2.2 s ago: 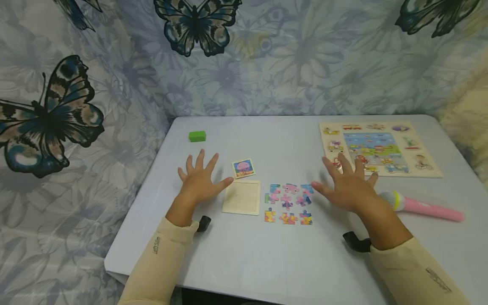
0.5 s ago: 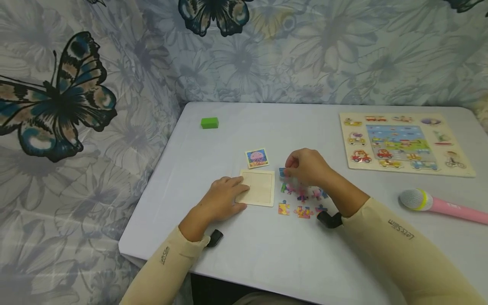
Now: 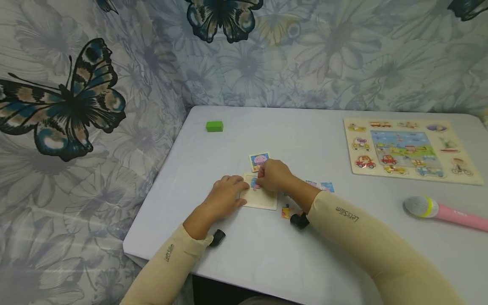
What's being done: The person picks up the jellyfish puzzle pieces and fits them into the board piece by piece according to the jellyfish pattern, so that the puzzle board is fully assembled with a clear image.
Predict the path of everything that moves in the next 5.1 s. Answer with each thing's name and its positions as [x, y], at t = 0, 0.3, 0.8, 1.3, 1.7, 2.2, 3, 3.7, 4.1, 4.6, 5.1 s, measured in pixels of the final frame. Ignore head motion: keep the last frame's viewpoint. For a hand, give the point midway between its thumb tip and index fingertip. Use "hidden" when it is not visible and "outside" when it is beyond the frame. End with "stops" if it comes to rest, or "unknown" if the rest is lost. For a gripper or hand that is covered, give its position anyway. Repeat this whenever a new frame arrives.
pink jellyfish-head edge puzzle piece: [307, 185] [307, 185] [307, 185] [309, 185] [296, 176] [259, 181] stops
blue and pink corner puzzle piece: [327, 186] [327, 186] [327, 186] [327, 186] [327, 186] [327, 186] [327, 186] [327, 186] [324, 179] [272, 181] [269, 180]
left hand: [255, 195] [255, 193] [257, 192] [257, 192] [257, 194] [257, 194] [259, 189] [260, 189] [263, 191] [264, 192] [267, 192]
right hand: [265, 183] [259, 180] [285, 169] [318, 188] [306, 177] [267, 180] [272, 175] [334, 187] [335, 179] [282, 180] [280, 179]

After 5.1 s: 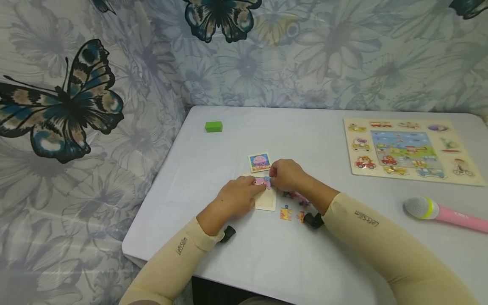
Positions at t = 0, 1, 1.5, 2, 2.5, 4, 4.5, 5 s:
green and pink edge puzzle piece: [288, 194] [288, 194] [289, 192] [263, 189] [248, 187] stops
pink center puzzle piece: [303, 202] [303, 202] hidden hidden hidden [305, 199] [276, 191] [256, 189]
left hand: [266, 193] [266, 192] [260, 190] [253, 189] [252, 184] [255, 185] [261, 187] [262, 187]
right hand: [279, 180] [279, 177] [299, 198] [274, 191] [257, 191] [310, 201] [285, 188] [266, 188]

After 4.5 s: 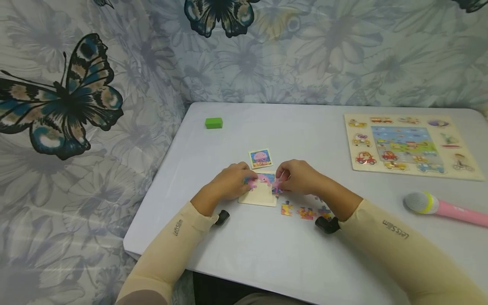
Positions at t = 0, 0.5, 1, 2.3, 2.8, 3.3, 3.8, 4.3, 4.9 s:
pink center puzzle piece: [278, 186] [257, 185] stops
pink and dark blue edge puzzle piece: hidden hidden hidden [324, 196] [302, 187] [266, 185] [268, 185] stops
left hand: [262, 183] [263, 183] [263, 184] [270, 183] stops
right hand: [286, 184] [267, 184] [267, 182] [331, 199] [312, 191] [275, 188] [278, 184] [281, 183] [282, 182]

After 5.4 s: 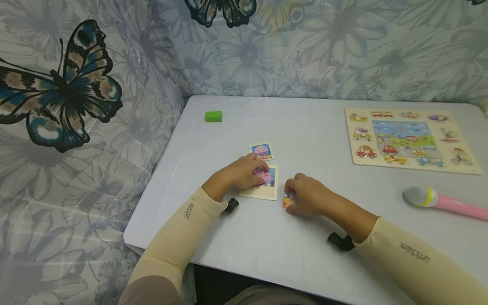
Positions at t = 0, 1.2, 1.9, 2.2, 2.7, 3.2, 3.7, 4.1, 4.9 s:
yellow-orange corner puzzle piece: [287, 202] [245, 188] stops
orange and pink edge puzzle piece: hidden hidden hidden [307, 206] [305, 207] [296, 203] [257, 190] stops
left hand: [273, 176] [256, 170] [254, 176] [259, 180] [258, 189] stops
right hand: [294, 204] [254, 192] [274, 196] [308, 206] [314, 211] [303, 204] [268, 193] [261, 189] [269, 182]

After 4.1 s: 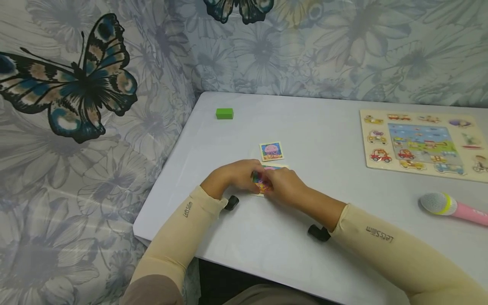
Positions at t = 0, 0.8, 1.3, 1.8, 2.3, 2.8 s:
yellow, pink and blue corner puzzle piece: hidden hidden hidden [336, 210] [338, 210] [315, 196]
left hand: [268, 186] [270, 187] [270, 187] [270, 188] [284, 188] [283, 189]
right hand: [271, 188] [279, 182] [280, 183] [301, 183] [344, 212] [322, 199]

